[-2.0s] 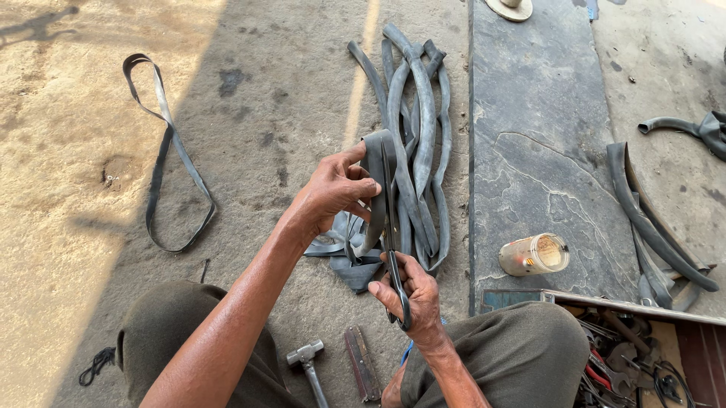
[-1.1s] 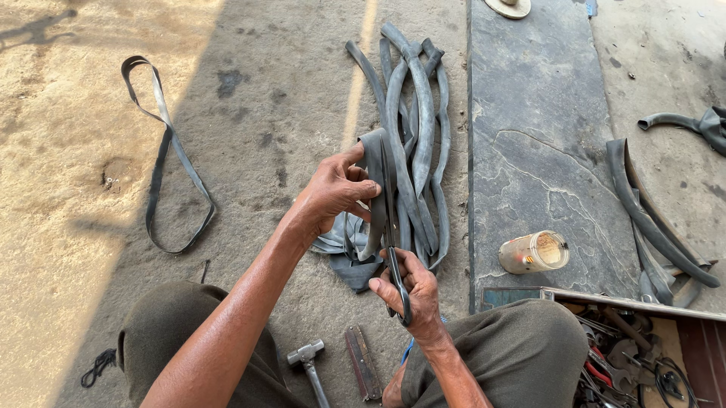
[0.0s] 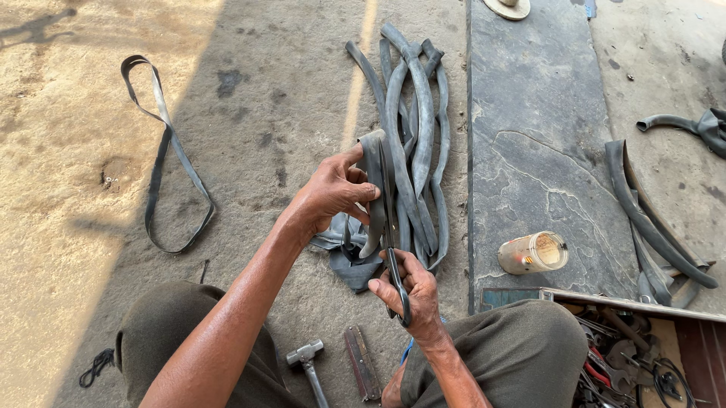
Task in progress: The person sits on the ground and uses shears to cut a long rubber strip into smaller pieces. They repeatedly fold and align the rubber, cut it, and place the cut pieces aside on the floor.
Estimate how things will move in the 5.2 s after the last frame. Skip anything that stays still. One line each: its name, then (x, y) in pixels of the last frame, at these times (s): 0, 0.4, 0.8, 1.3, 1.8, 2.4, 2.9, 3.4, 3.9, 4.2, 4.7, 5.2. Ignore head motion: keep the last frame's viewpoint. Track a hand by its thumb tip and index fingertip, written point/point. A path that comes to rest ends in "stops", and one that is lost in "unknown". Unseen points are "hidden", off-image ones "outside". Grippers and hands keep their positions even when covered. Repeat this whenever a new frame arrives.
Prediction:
long grey rubber strip: (375, 171) (362, 158) (373, 173) (370, 172) (372, 174) (368, 171) (370, 172) (369, 173) (371, 173) (371, 173) (361, 161) (369, 172)
left hand: (376, 191)/(378, 150) (361, 168)/(357, 130) (375, 190)/(372, 154) (369, 186)/(370, 150) (373, 188)/(370, 154) (364, 173)/(370, 153) (372, 187)/(370, 159) (365, 182)/(370, 156) (370, 186)/(375, 154) (373, 186)/(377, 152) (356, 165)/(356, 137) (371, 185)/(375, 155)

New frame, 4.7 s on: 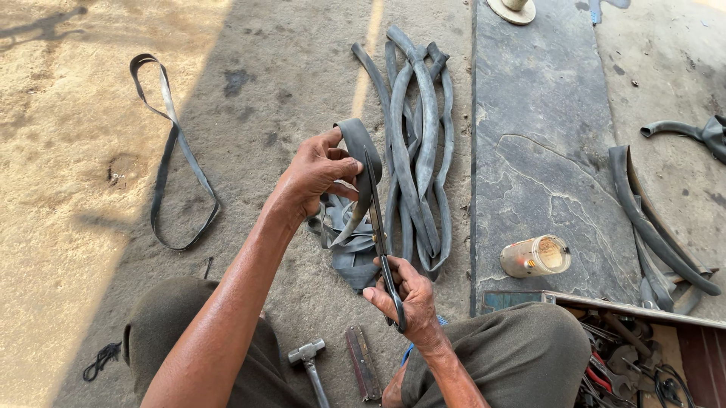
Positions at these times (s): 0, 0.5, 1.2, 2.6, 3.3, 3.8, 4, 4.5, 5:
long grey rubber strip: (365, 161) (373, 172) (367, 164) (378, 174) (366, 158) (375, 174) (375, 170) stops
left hand: (360, 165)/(361, 137) (375, 185)/(380, 155) (362, 172)/(366, 143) (377, 188)/(379, 155) (362, 169)/(364, 135) (375, 186)/(379, 155) (372, 186)/(378, 152) (368, 178)/(370, 147) (374, 183)/(376, 151)

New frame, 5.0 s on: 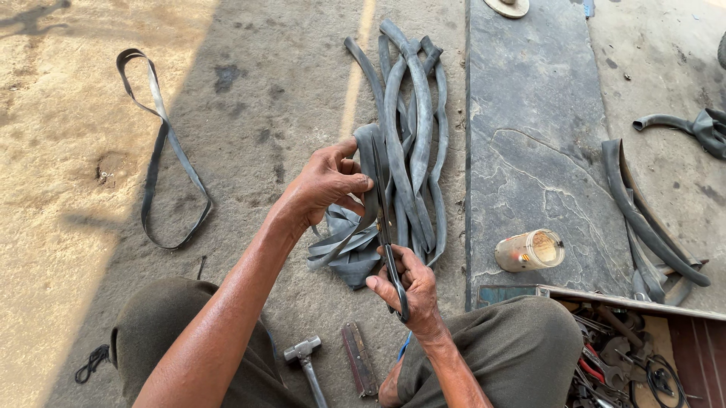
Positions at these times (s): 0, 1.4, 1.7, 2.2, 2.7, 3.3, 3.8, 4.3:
black-handled metal shears: (385, 229) (383, 231) (382, 233) (387, 237) (457, 213) (439, 202) (472, 210) (472, 209)
long grey rubber strip: (370, 165) (368, 170) (368, 172) (367, 179) (351, 196) (336, 188) (326, 164) hidden
left hand: (371, 181)/(373, 148) (368, 185)/(371, 153) (367, 186)/(371, 150) (368, 184)/(369, 137) (364, 173)/(369, 160) (343, 164)/(336, 162) (337, 99)/(322, 97) unknown
right hand: (370, 281)/(381, 250) (369, 283)/(379, 252) (368, 284)/(378, 255) (378, 297)/(378, 257) (439, 255)/(438, 228) (423, 246)/(419, 217) (454, 229)/(447, 220) (455, 225)/(445, 221)

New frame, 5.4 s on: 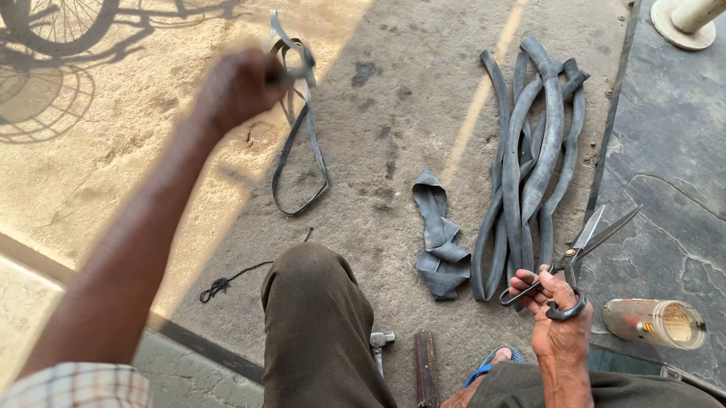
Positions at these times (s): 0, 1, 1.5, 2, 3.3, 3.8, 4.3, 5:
black-handled metal shears: (568, 257) (619, 282) (613, 281) (616, 278) (597, 255) (590, 259) (496, 260) (454, 322)
long grey rubber strip: (294, 74) (292, 129) stops
wide grey rubber strip: (439, 240) (439, 240) (439, 240) (438, 234) (480, 183) (529, 107) (460, 177) (441, 164)
left hand: (274, 101)/(271, 104) (440, 205)/(441, 198) (426, 286)/(432, 259) (443, 291)/(441, 285) (522, 116)/(526, 106) (625, 27)/(614, 34) (489, 110)/(485, 108) (477, 88)/(477, 87)
right hand: (550, 277)/(542, 270) (586, 288)/(571, 283) (583, 297)/(567, 290) (578, 291)/(561, 286) (551, 278)/(549, 257) (550, 273)/(544, 262) (465, 283)/(500, 274) (434, 344)/(449, 339)

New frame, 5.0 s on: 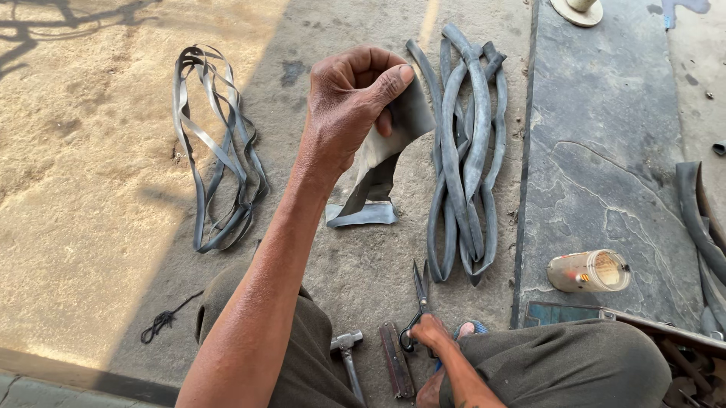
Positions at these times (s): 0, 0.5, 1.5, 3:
wide grey rubber strip: (386, 153) (409, 158) (475, 148) (509, 133)
left hand: (408, 72)/(408, 71) (438, 91)/(441, 91) (451, 259)/(427, 257) (501, 173)/(506, 137)
right hand: (408, 331)/(421, 323) (384, 217)/(412, 186) (576, 47)/(562, 39) (557, 92)/(562, 92)

